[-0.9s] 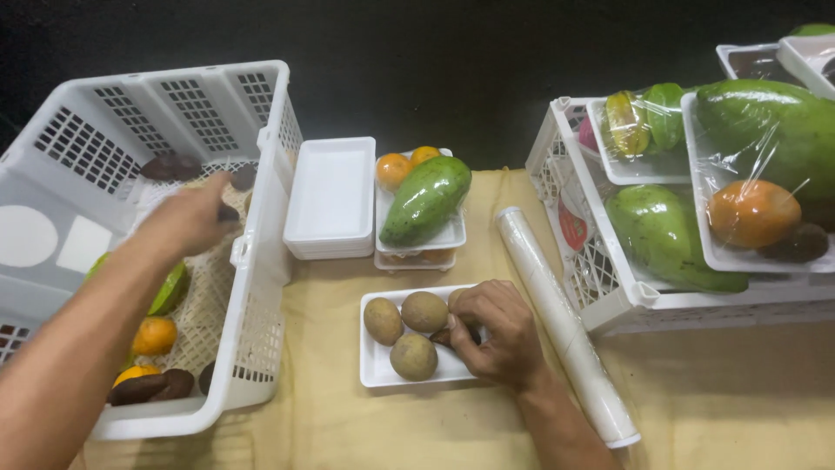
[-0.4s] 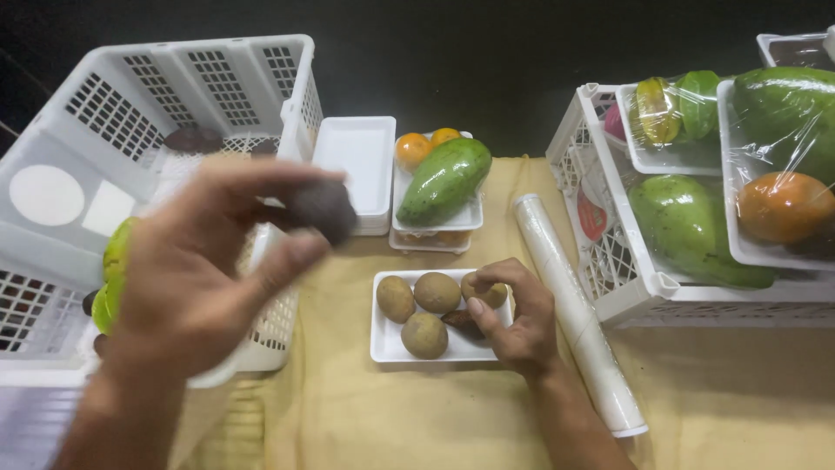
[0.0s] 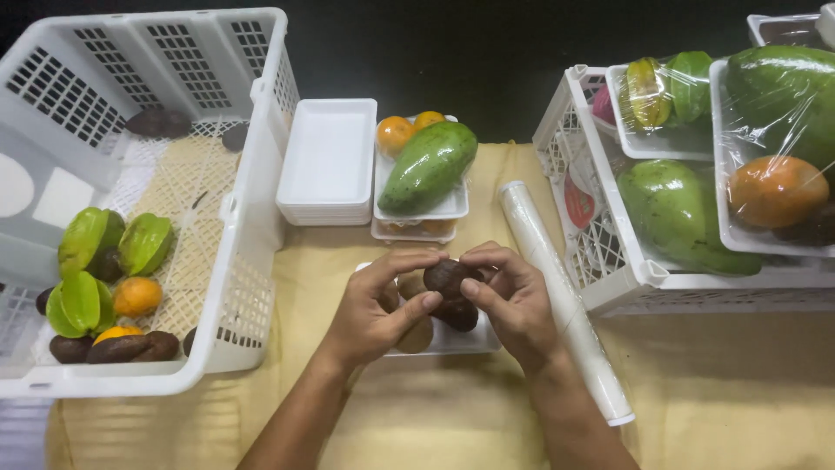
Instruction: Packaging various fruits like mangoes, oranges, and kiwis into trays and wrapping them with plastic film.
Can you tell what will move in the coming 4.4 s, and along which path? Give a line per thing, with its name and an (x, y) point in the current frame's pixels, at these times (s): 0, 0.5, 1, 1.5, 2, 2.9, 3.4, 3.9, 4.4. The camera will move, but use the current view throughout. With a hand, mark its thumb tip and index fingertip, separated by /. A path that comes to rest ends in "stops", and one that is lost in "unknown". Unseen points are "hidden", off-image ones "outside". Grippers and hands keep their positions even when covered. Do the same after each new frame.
small dark brown fruit: (450, 278) (449, 312) (452, 325) (450, 334) (456, 336) (458, 352) stops
roll of plastic film: (565, 302) (565, 302) (565, 302) (565, 302) (565, 302) (565, 302) (565, 302) (540, 310) (550, 316)
left hand: (442, 301)/(436, 259) (417, 318)/(425, 280) (414, 322)/(425, 282) (408, 318)/(420, 284) (408, 318)/(418, 280) (395, 281)/(402, 266) (400, 282)/(402, 268) (410, 310)/(412, 274) (396, 274)/(391, 257)
right hand: (468, 282)/(464, 256) (449, 309)/(449, 300) (435, 323)/(434, 314) (432, 355)/(419, 326) (439, 361)/(431, 330) (461, 278)/(479, 261) (531, 311)/(556, 269) (527, 298)/(543, 263) (551, 313)/(548, 272)

